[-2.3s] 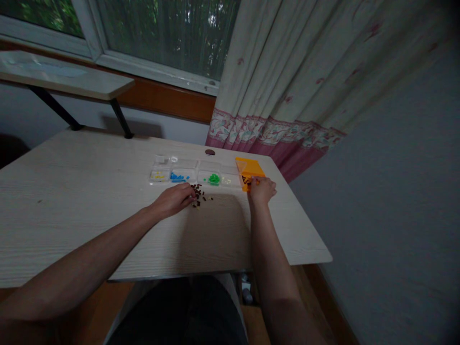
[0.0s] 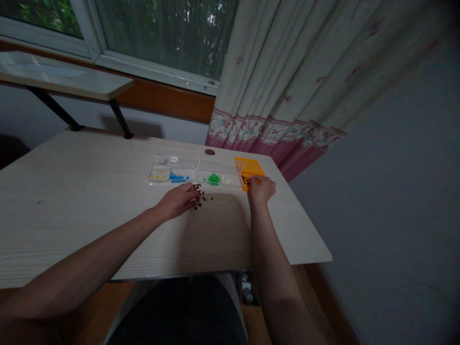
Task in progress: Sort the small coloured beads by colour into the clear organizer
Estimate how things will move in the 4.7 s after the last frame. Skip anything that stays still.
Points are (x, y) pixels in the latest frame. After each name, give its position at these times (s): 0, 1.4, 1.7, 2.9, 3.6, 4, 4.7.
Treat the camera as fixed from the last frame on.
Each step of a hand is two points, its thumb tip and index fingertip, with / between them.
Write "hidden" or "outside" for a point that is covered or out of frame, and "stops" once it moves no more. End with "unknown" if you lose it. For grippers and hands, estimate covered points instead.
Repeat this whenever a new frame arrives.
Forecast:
small dark brown bead: hidden (195, 185) (196, 187) (249, 180) hidden hidden hidden
small dark brown bead: hidden hidden hidden hidden (193, 185) (195, 186) (238, 171)
left hand: (196, 202)/(198, 201) (193, 184)/(191, 190) (193, 185)/(191, 190) (195, 194)/(193, 196) (193, 185)/(191, 190) (193, 185)/(190, 191) (194, 197)/(192, 195)
right hand: (254, 178)/(253, 178) (196, 190)/(194, 185) (198, 189)/(197, 188) (254, 178)/(253, 179) (224, 178)/(223, 181) (195, 190)/(193, 185) (240, 172)/(239, 172)

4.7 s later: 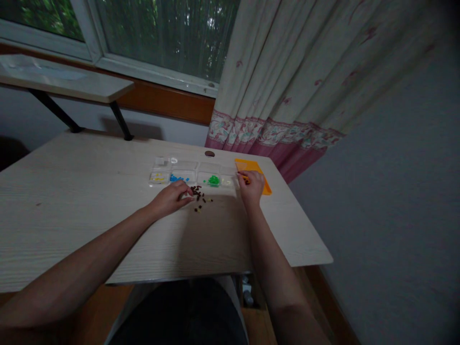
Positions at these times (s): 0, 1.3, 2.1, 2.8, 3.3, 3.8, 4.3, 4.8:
small dark brown bead: hidden hidden (196, 190) (251, 177) (249, 183) hidden hidden hidden
left hand: (194, 198)/(192, 197) (193, 196)/(190, 198) (193, 189)/(192, 194) (194, 201)/(200, 199) (195, 200)/(194, 200) (194, 190)/(191, 194) stops
right hand: (240, 174)/(239, 173) (246, 172)/(243, 172) (196, 193)/(195, 193) (255, 177)/(252, 177) (253, 181)/(253, 182) (226, 178)/(224, 181) (195, 193)/(193, 190) (203, 185)/(202, 186)

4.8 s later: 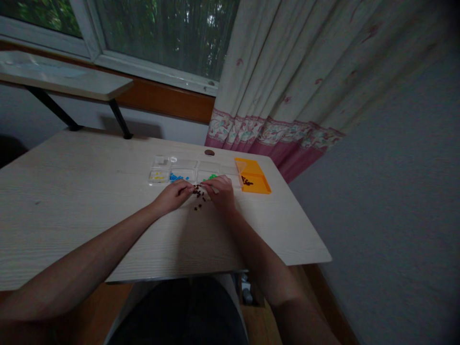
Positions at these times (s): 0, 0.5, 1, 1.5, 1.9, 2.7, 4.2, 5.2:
small dark brown bead: (201, 184) (247, 168) (251, 181) hidden hidden hidden hidden hidden
small dark brown bead: hidden hidden hidden hidden (194, 191) (195, 189) (252, 172) hidden
left hand: (193, 190)/(195, 192) (195, 199)/(200, 195) (193, 198)/(192, 198) (191, 195)/(194, 195) (193, 192)/(193, 194) stops
right hand: (202, 184)/(202, 185) (251, 169)/(248, 169) (253, 178)/(254, 179) (241, 174)/(238, 173) (197, 194)/(195, 192) (196, 191)/(195, 191) (255, 172)/(252, 174) (194, 194)/(193, 193)

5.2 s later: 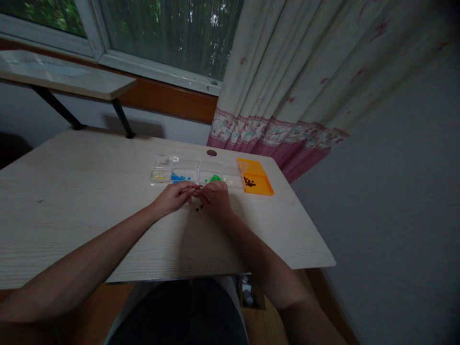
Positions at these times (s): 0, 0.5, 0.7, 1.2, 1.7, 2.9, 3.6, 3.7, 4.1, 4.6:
small dark brown bead: (197, 188) (232, 173) (247, 169) (254, 181) hidden hidden hidden hidden hidden hidden
small dark brown bead: hidden hidden hidden hidden hidden (198, 190) (227, 175) (236, 171) (253, 174) (252, 181)
left hand: (195, 190)/(200, 188) (190, 192)/(196, 187) (190, 193)/(196, 188) (194, 196)/(195, 191) (192, 193)/(193, 193) (196, 190)/(195, 194) (196, 199)/(199, 194) (196, 200)/(198, 195) (195, 198)/(196, 197) (194, 192)/(193, 195)
right hand: (195, 194)/(195, 193) (234, 174)/(231, 173) (251, 171)/(247, 170) (257, 179)/(256, 179) (259, 177)/(256, 176) (202, 194)/(197, 190) (229, 177)/(227, 175) (238, 173)/(236, 171) (256, 176)/(254, 175) (256, 179)/(253, 179)

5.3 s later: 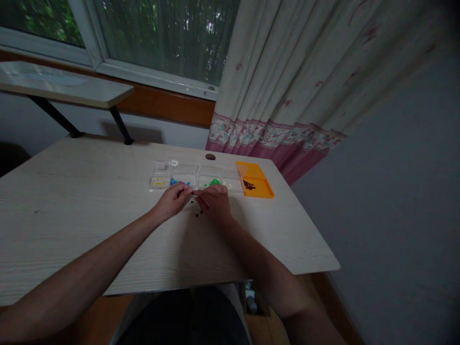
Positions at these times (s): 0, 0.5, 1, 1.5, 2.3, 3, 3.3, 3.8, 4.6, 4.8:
small dark brown bead: (193, 192) (195, 192) (237, 174) (252, 183) hidden hidden hidden hidden hidden hidden
small dark brown bead: hidden hidden hidden hidden (195, 192) (195, 193) (202, 190) (249, 175) hidden hidden
left hand: (192, 190)/(191, 195) (193, 192)/(191, 199) (193, 203)/(193, 199) (192, 201)/(190, 202) (192, 191)/(190, 196) (194, 193)/(191, 199) stops
right hand: (196, 198)/(193, 193) (196, 197)/(195, 196) (239, 176)/(237, 175) (256, 181)/(254, 182) (226, 182)/(223, 182) (196, 198)/(194, 196) (206, 191)/(203, 191) (251, 177)/(248, 176) (252, 177)/(253, 176) (227, 181)/(224, 181)

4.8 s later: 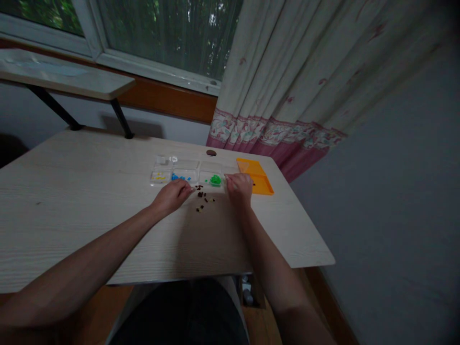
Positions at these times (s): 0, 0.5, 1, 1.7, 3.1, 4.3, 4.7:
small dark brown bead: (194, 188) (193, 188) (193, 189) (251, 176) hidden hidden hidden
small dark brown bead: hidden hidden hidden hidden (198, 190) (256, 176) (252, 183)
left hand: (191, 189)/(189, 193) (193, 187)/(190, 194) (194, 188)/(190, 196) (192, 197)/(199, 193) (194, 191)/(191, 197) (192, 196)/(197, 190) (192, 196)/(197, 192)
right hand: (228, 177)/(225, 177) (196, 194)/(195, 190) (194, 195)/(194, 193) (253, 176)/(251, 175) (200, 196)/(197, 191) (259, 176)/(256, 176) (255, 183)/(253, 183)

